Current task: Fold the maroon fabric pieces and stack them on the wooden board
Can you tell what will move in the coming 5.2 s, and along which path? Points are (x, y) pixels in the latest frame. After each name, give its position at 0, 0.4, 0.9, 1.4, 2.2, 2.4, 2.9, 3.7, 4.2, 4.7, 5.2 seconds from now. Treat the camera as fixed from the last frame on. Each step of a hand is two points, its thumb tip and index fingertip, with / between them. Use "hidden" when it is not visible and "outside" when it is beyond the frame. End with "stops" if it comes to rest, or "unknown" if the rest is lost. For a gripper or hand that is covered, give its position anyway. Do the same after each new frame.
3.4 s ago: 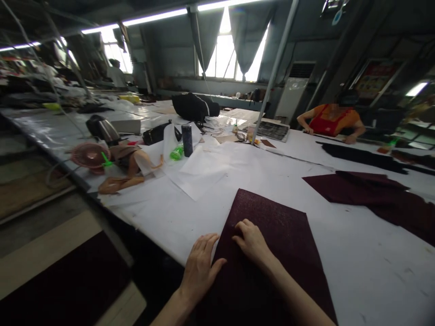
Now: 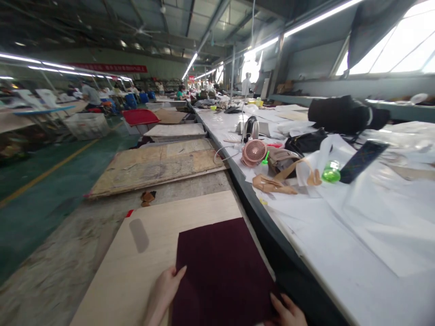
maroon fabric piece: (223, 274) (219, 272) (253, 251) stops
right hand: (271, 290)/(276, 289) (269, 289)/(275, 290) outside outside unknown

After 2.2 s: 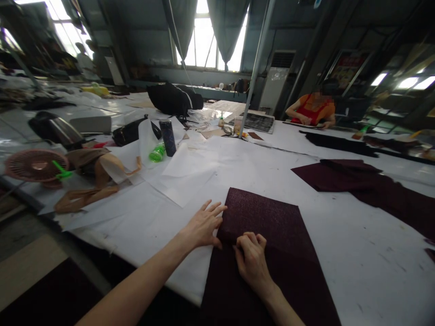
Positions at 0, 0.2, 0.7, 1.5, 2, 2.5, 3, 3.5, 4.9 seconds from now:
maroon fabric piece: (268, 285) (270, 291) (267, 294) (263, 279) (262, 279) (265, 278) (261, 288) (262, 291) (278, 298)
left hand: (226, 249)/(222, 230) (232, 248)/(232, 240) (232, 248)/(231, 242) (222, 237)/(229, 235) (223, 240)/(228, 236) (219, 238)/(228, 230) (224, 249)/(236, 237) (231, 250)/(243, 239) (262, 262)/(276, 252)
right hand: (241, 247)/(239, 252) (241, 245)/(236, 243) (321, 267)/(323, 255) (242, 241)/(232, 237) (241, 242)/(231, 236) (241, 243)/(230, 237) (250, 245)/(240, 238) (262, 250)/(253, 244) (297, 263)/(286, 258)

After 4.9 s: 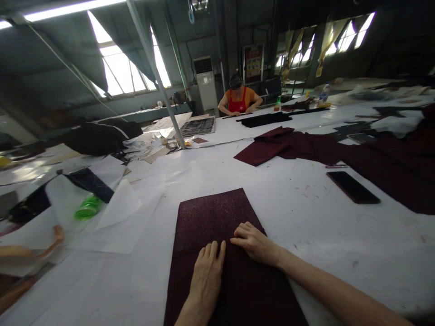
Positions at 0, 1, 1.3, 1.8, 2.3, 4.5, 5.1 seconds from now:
maroon fabric piece: (231, 285) (238, 281) (239, 279) (237, 275) (230, 287) outside outside
left hand: (212, 261)/(224, 242) (233, 254)/(243, 236) (238, 251)/(248, 234) (239, 251)/(253, 234) (199, 262)/(203, 247) unknown
right hand: (238, 242)/(231, 244) (258, 238)/(250, 240) (261, 238)/(255, 239) (273, 237)/(267, 236) (260, 245)/(252, 239) outside/(31, 317) outside

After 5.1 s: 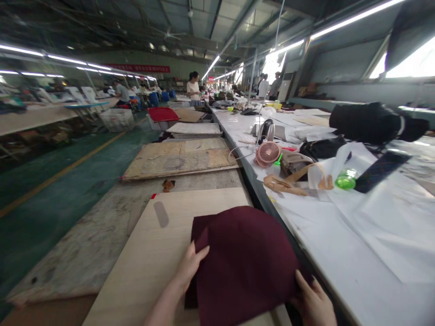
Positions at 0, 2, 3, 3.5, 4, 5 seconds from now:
maroon fabric piece: (246, 263) (226, 249) (242, 240) (288, 253) stops
left hand: (209, 245)/(209, 236) (193, 243)/(192, 250) unknown

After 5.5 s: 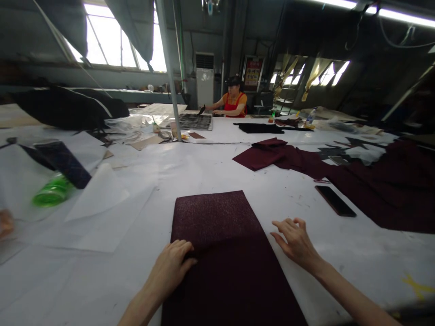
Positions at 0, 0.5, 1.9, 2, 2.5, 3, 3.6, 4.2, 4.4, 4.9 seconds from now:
maroon fabric piece: (224, 281) (219, 280) (215, 279) (216, 279) (220, 287) (221, 291) (230, 292) (237, 289) (239, 287) (242, 287)
left hand: (192, 257)/(193, 255) (187, 260)/(184, 250) (172, 263)/(178, 256) (168, 264)/(175, 257) (180, 268)/(187, 249) (187, 267)/(196, 245) (201, 262)/(209, 243) (219, 259)/(226, 240) (224, 258)/(232, 238) (236, 255)/(243, 236)
right hand: (271, 232)/(268, 225) (194, 248)/(188, 250) (196, 251)/(185, 253) (196, 251)/(185, 253) (198, 251)/(187, 251) (212, 248)/(201, 248) (229, 245)/(218, 244) (244, 241)/(233, 241) (249, 240)/(239, 240) (257, 239)/(248, 239)

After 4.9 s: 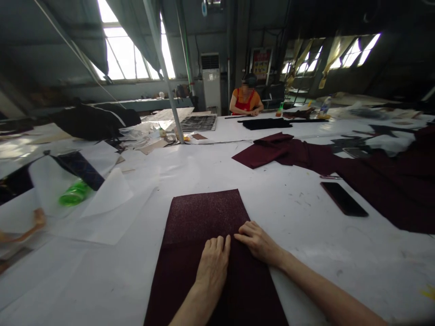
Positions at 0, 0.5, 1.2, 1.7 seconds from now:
left hand: (221, 253)/(229, 236) (229, 251)/(237, 235) (235, 252)/(243, 235) (174, 264)/(179, 250)
right hand: (242, 239)/(234, 238) (250, 239)/(241, 237) (261, 237)/(250, 233) (257, 243)/(246, 239)

